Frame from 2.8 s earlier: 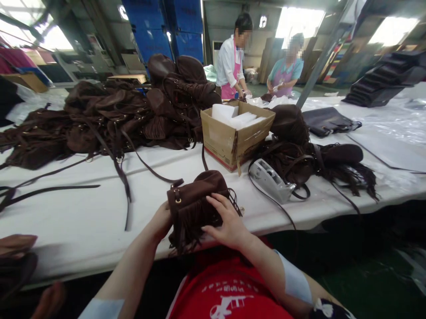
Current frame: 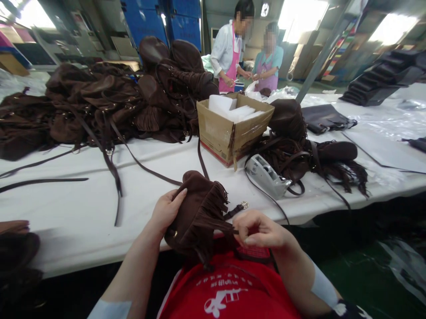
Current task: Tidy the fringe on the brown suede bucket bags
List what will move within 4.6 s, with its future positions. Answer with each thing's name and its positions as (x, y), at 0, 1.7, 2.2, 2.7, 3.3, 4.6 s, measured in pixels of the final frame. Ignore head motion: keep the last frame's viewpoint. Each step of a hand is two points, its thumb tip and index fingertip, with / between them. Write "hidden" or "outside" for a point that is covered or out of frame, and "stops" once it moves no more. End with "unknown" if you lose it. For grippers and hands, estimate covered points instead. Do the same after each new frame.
brown suede fringed bucket bag: (197, 215) (197, 200) (197, 201) (198, 203) (194, 213) (195, 214)
right hand: (247, 246)/(251, 249) (204, 233)/(210, 232) (242, 206)/(242, 209) (207, 218)/(204, 206) (247, 196)/(247, 201) (201, 229)/(195, 224)

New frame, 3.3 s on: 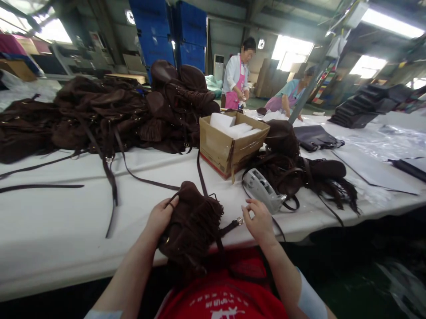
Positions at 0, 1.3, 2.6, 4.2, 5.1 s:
brown suede fringed bucket bag: (191, 226) (192, 227) (173, 228) (170, 238) (170, 241)
left hand: (180, 197)/(181, 202) (182, 201)/(181, 208) (157, 204)/(159, 210) (167, 207)/(166, 200) (159, 196)/(165, 206)
right hand: (244, 209)/(244, 214) (198, 243)/(191, 238) (211, 234)/(204, 223) (170, 231)/(170, 227) (180, 252)/(181, 254)

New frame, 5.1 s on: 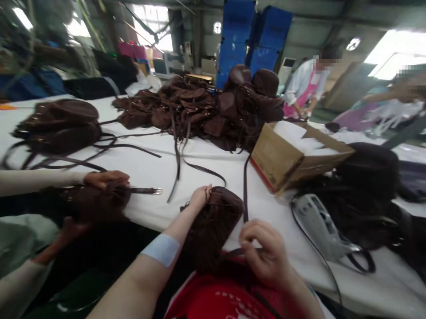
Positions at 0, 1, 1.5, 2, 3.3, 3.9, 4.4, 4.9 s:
brown suede fringed bucket bag: (212, 228) (213, 226) hidden hidden (209, 210) (208, 209) (207, 201) (211, 207)
left hand: (213, 185)/(214, 195) (212, 203)/(217, 195) unknown
right hand: (240, 249)/(239, 251) (250, 245)/(250, 245) unknown

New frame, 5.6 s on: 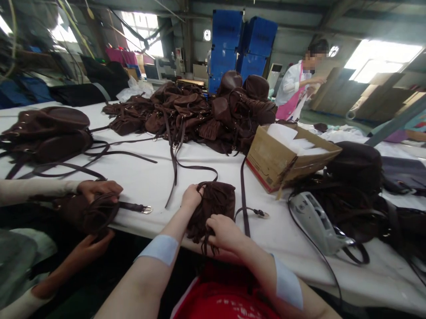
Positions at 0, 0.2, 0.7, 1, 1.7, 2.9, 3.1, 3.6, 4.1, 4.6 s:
brown suede fringed bucket bag: (213, 213) (213, 213) (213, 213) (212, 212) (213, 216) (215, 220) (217, 220) (230, 227) (232, 225) (234, 229)
left hand: (204, 186)/(202, 190) (205, 187)/(203, 190) (205, 186)/(202, 190) (205, 186)/(202, 190) (207, 188)/(205, 191) (212, 192)/(208, 194) (218, 194)/(215, 196) (217, 205)/(219, 203) (212, 238)/(222, 231) (221, 241)/(216, 238)
right hand: (208, 238)/(209, 232) (206, 241)/(212, 241) (258, 245)/(262, 268) (221, 236)/(221, 224) (227, 253)/(234, 258) (229, 278)/(239, 286) (243, 255)/(247, 255) (237, 205)/(240, 203) (238, 203)/(238, 198) (227, 204)/(227, 208)

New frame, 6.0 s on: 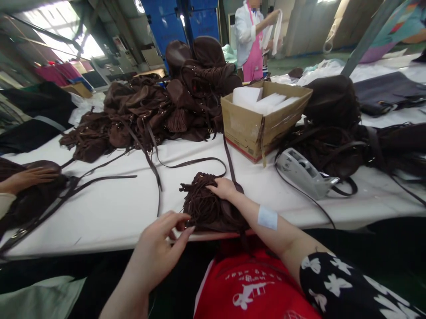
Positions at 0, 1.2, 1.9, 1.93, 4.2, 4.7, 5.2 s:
left hand: (193, 232)/(194, 226) (170, 242)/(177, 226) (218, 207)/(223, 207) (218, 208)/(223, 206) unknown
right hand: (206, 186)/(214, 187) (210, 183)/(215, 183) (229, 196)/(229, 190) (226, 197)/(228, 189) (231, 191)/(228, 186) stops

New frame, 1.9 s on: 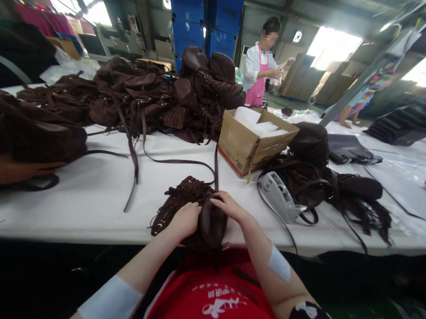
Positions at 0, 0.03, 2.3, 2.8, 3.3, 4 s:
right hand: (210, 203)/(211, 197) (207, 203)/(210, 196) (213, 199)/(211, 193) (218, 200)/(215, 194) stops

